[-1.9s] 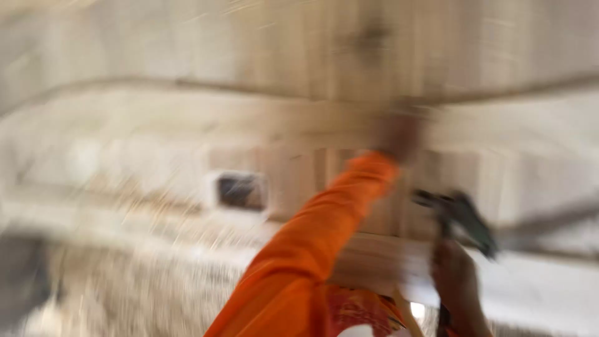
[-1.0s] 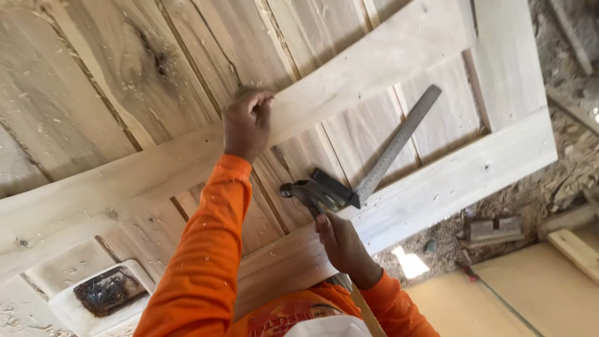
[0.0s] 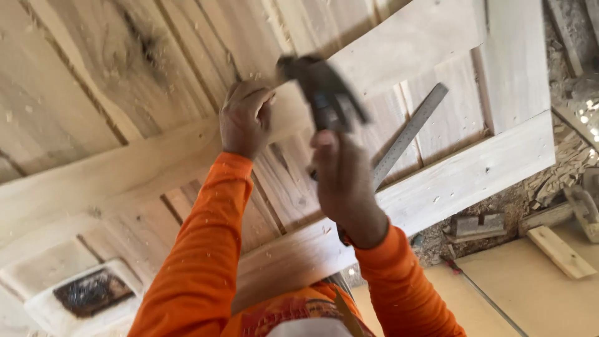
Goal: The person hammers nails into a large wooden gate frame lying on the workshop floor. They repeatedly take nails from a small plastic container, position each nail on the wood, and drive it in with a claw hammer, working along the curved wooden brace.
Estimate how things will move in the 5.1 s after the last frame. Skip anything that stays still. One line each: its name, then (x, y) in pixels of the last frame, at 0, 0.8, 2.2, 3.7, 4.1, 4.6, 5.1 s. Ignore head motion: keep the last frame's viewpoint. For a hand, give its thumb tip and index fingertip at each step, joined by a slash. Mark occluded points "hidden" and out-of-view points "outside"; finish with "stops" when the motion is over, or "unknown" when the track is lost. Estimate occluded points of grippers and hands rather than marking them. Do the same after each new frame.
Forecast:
black claw hammer: (328, 117) (330, 127) (305, 148) (303, 153) (245, 198) (217, 193) (242, 198)
left hand: (263, 98)/(268, 87) (189, 129)/(186, 114) (69, 321)/(68, 311) (160, 146)/(160, 147) (175, 157)/(175, 156) (170, 161)/(167, 151) (136, 172)/(106, 126)
right hand: (326, 134)/(315, 150) (307, 136)/(302, 146) (302, 153)/(307, 175) (302, 161)/(303, 182) (252, 212)/(249, 225) (207, 214)/(211, 223) (220, 220)/(218, 223)

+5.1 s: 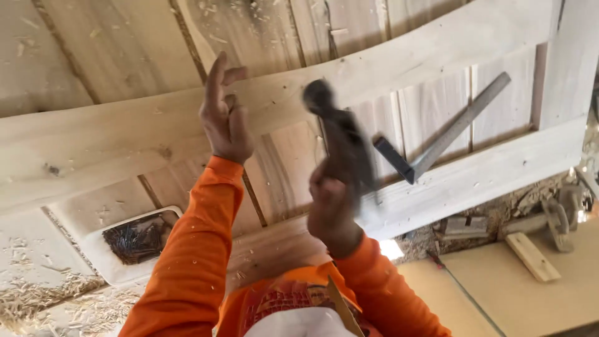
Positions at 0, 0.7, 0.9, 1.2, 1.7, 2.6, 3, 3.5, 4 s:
black claw hammer: (343, 150) (272, 175) (278, 160) (281, 156) (304, 118) (304, 132) (386, 179) (440, 194) (448, 187)
left hand: (236, 111)/(220, 57) (155, 116)/(154, 103) (153, 113)/(150, 103) (152, 120)/(152, 110) (150, 117)/(153, 109) (152, 140)/(159, 118) (332, 140)/(325, 119) (348, 94)/(349, 91) (366, 98)/(362, 103)
right hand: (319, 168)/(310, 173) (279, 181)/(285, 165) (274, 176)/(281, 156) (280, 176)/(284, 162) (311, 144)/(303, 161) (306, 150)/(306, 166) (371, 190)/(369, 211) (435, 201)/(419, 215) (444, 192)/(425, 200)

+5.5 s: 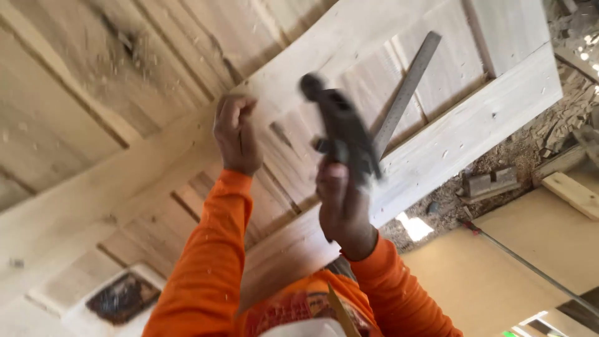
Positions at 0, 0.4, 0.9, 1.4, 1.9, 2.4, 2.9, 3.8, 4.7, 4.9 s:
black claw hammer: (343, 145) (332, 155) (306, 170) (283, 140) (309, 149) (291, 133) (295, 148) (164, 294) (188, 303) (191, 300)
left hand: (245, 123)/(254, 108) (163, 211)/(166, 196) (121, 320)/(112, 317) (125, 314)/(112, 315) (123, 310)/(114, 308) (121, 302)/(115, 301) (120, 315)/(117, 317) outside (74, 225)/(75, 223) (84, 215)/(83, 214)
right hand: (327, 158)/(315, 161) (314, 170)/(303, 172) (315, 178)/(301, 192) (290, 156)/(286, 172) (301, 164)/(289, 176) (294, 150)/(294, 161) (292, 156)/(294, 173) (168, 312)/(186, 312) (189, 320)/(201, 327) (190, 318)/(204, 323)

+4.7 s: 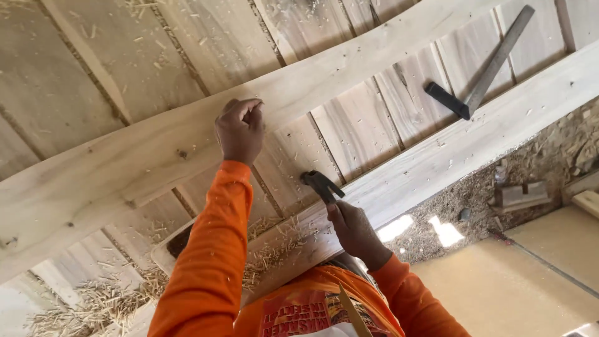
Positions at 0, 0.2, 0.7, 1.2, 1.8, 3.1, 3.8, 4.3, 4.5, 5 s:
black claw hammer: (327, 195) (332, 190) (332, 149) (305, 104) (282, 117) (283, 120) (171, 120) (168, 118) (190, 139) (163, 105)
small metal nail: hidden hidden hidden hidden hidden (166, 119) (176, 117) (175, 112) (175, 110) (174, 106)
left hand: (259, 105)/(259, 104) (265, 100)/(264, 99) (267, 101)/(267, 99) (261, 98)/(265, 95) (165, 152)/(162, 137) (153, 124)/(153, 122) (157, 115)/(156, 111) (130, 135)/(127, 111) (121, 155)/(114, 126) (121, 147)/(117, 146)
right hand: (332, 204)/(332, 219) (336, 199)/(336, 215) (339, 159)/(330, 178) (308, 116)/(302, 132) (291, 131)/(290, 131) (283, 131)/(290, 153) (178, 131)/(191, 150) (171, 130)/(187, 146) (186, 153)/(198, 157) (166, 118)/(175, 138)

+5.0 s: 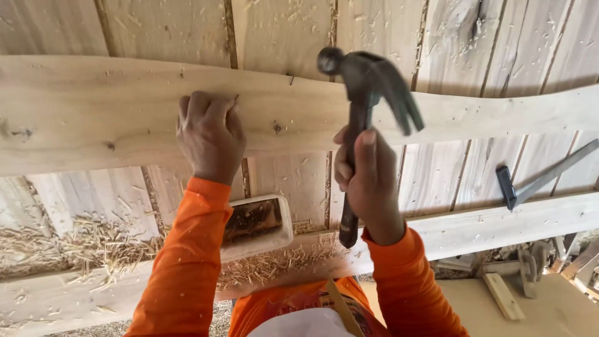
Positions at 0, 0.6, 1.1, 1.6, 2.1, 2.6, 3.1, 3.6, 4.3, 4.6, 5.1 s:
black claw hammer: (360, 117) (364, 192) (337, 195) (322, 170) (361, 215) (335, 169) (317, 86) (278, 102) (354, 94) (318, 92) (339, 85)
left hand: (233, 112)/(231, 109) (299, 157)/(303, 155) (298, 158)/(303, 155) (250, 104)/(244, 80) (246, 107)/(240, 82) (239, 105)/(233, 80) (233, 107)/(226, 82) (224, 113)/(213, 85) (229, 110)/(218, 92) (236, 108)/(226, 89) (239, 104)/(229, 86)
right hand: (371, 140)/(337, 150) (372, 203)/(347, 216) (341, 214)/(328, 218) (324, 207)/(321, 210) (344, 236)/(333, 217) (341, 180)/(327, 190) (314, 99)/(312, 58) (277, 119)/(282, 93) (357, 104)/(347, 96) (342, 87)/(341, 94) (343, 98)/(348, 101)

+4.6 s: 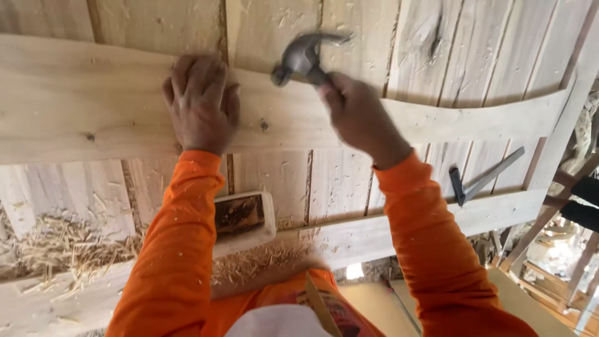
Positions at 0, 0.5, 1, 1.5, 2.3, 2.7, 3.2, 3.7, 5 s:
black claw hammer: (318, 77) (339, 72) (368, 97) (310, 111) (365, 230) (362, 227) (277, 247) (116, 247) (16, 247)
small white plastic container of nails: (240, 220) (240, 220) (240, 220) (240, 220) (201, 218) (95, 229) outside outside outside
left hand: (233, 90)/(224, 70) (236, 86)/(227, 67) (237, 88)/(227, 71) (236, 89)/(227, 70) (190, 222)/(189, 222) (84, 237)/(75, 241) outside outside (11, 154)/(12, 152)
right hand: (341, 73)/(338, 81) (343, 82)/(344, 87) (344, 119)/(345, 109) (313, 125)/(319, 125) (362, 242)/(364, 244) (358, 235)/(360, 234) (269, 253)/(260, 249) (104, 264)/(116, 264) outside/(13, 253)

